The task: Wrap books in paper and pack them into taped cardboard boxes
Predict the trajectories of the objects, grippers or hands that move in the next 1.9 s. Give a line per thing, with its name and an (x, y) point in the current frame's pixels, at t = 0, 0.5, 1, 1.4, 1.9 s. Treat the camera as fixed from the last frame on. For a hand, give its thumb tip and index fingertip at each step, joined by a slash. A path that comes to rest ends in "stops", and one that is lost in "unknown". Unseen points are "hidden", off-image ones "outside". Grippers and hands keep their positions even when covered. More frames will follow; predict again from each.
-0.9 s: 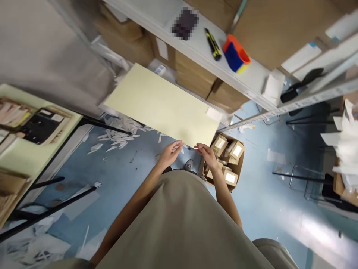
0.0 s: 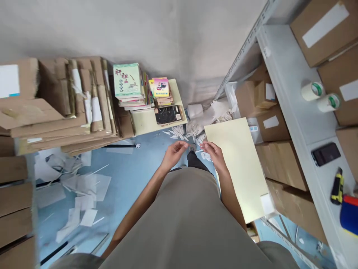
small pink and yellow book: (161, 87) (161, 87) (161, 87) (160, 89) (163, 94)
left hand: (189, 144)/(188, 147) (177, 111)/(176, 118) (153, 96)/(154, 100) (138, 90)/(143, 95) (143, 95)/(148, 100)
right hand: (204, 143)/(201, 143) (191, 112)/(188, 118) (165, 95)/(165, 98) (164, 97)/(166, 99) (169, 99)/(171, 102)

